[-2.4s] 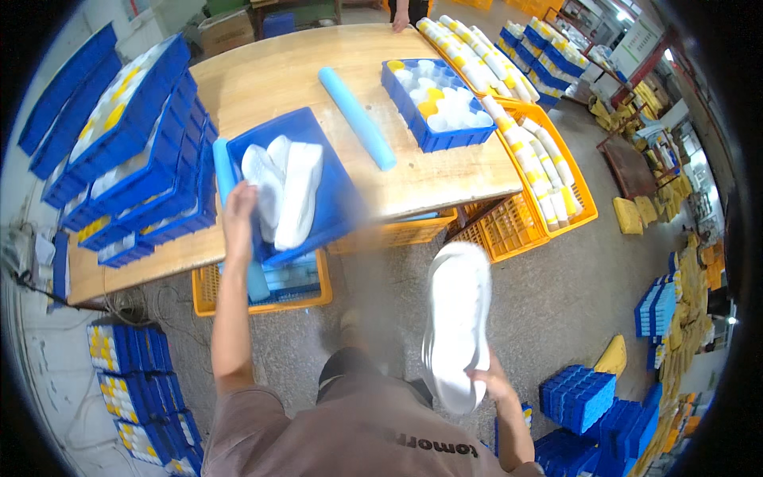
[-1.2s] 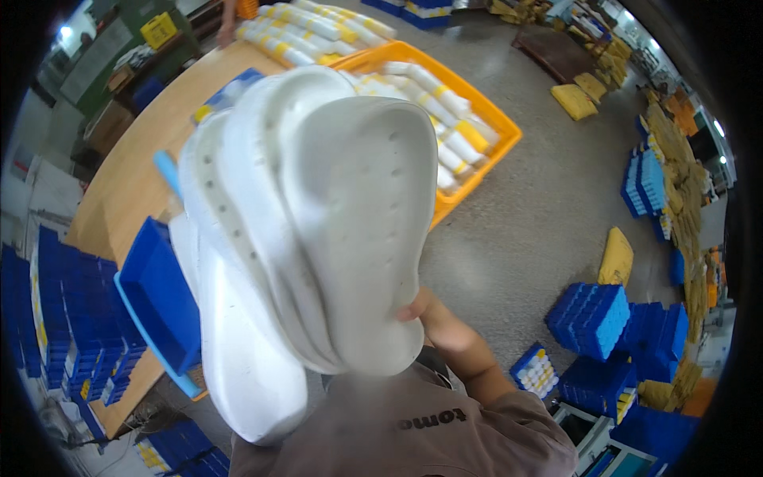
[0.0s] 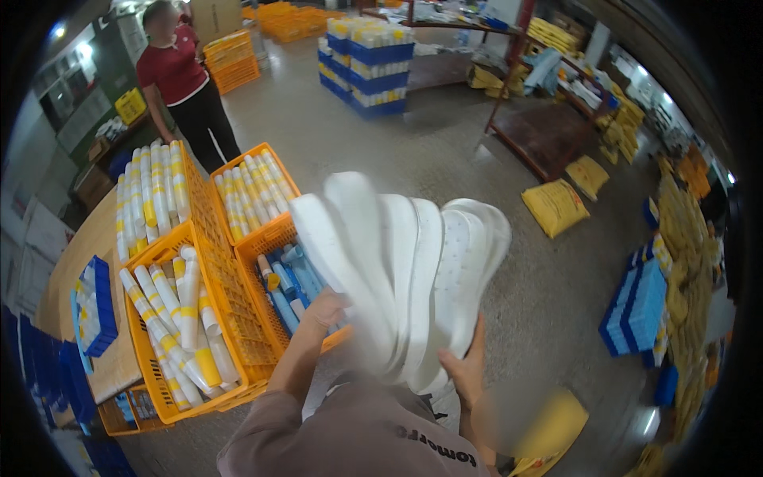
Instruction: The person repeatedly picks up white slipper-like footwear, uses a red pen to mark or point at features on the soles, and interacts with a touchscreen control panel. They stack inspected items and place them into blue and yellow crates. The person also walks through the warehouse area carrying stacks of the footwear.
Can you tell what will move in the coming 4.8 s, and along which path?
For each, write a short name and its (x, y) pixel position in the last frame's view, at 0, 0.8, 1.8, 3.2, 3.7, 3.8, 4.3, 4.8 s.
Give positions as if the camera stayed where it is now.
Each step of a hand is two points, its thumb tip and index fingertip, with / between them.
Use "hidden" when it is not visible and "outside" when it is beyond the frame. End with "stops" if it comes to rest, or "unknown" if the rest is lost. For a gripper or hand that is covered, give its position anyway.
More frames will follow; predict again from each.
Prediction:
stack of white slipper soles: (444, 286) (427, 94) (300, 42) (142, 93) (111, 111) (109, 113) (114, 108) hidden
stack of white slipper soles: (352, 268) (388, 103) (283, 50) (133, 96) (101, 114) (101, 115) (108, 110) hidden
left hand: (346, 293)/(355, 275) (397, 129)/(398, 131) (298, 64)/(293, 71) (138, 102)/(138, 108) (104, 124)/(104, 128) (102, 126)/(101, 129) (110, 109)/(108, 109) (127, 77)/(129, 78)

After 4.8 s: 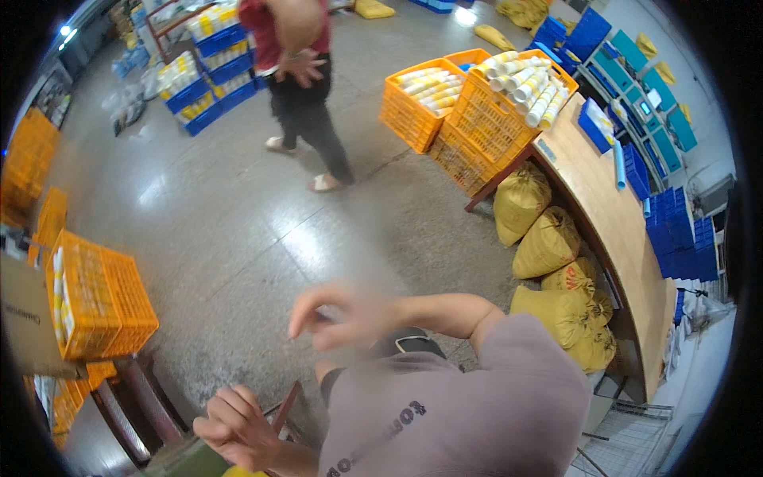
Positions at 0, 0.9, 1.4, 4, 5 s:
left hand: (238, 465)/(231, 433) (361, 44)/(359, 42) (339, 48)/(335, 51) outside outside
right hand: (325, 360)/(309, 350) outside unknown

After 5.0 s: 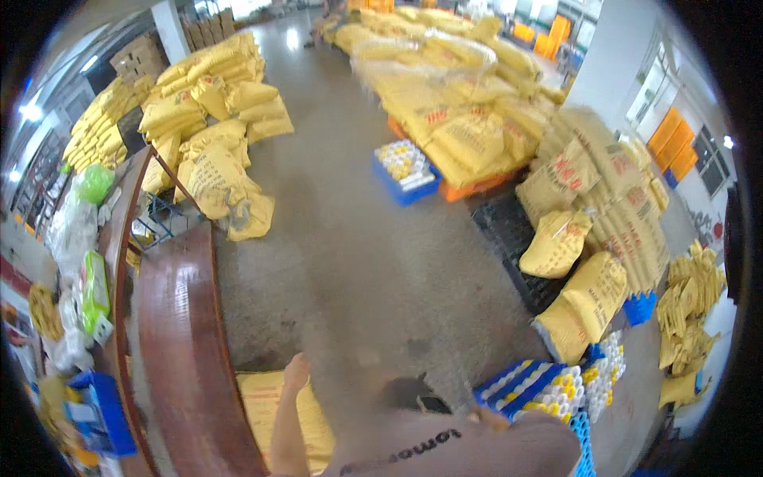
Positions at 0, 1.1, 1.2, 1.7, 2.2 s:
left hand: (311, 367)/(305, 356) (285, 120)/(285, 125) (282, 135)/(282, 139) (287, 100)/(286, 102) (299, 59)/(298, 60)
right hand: (457, 404)/(458, 406) (366, 155)/(369, 160) (357, 133)/(361, 134) (341, 88)/(343, 91) (342, 71)/(343, 74)

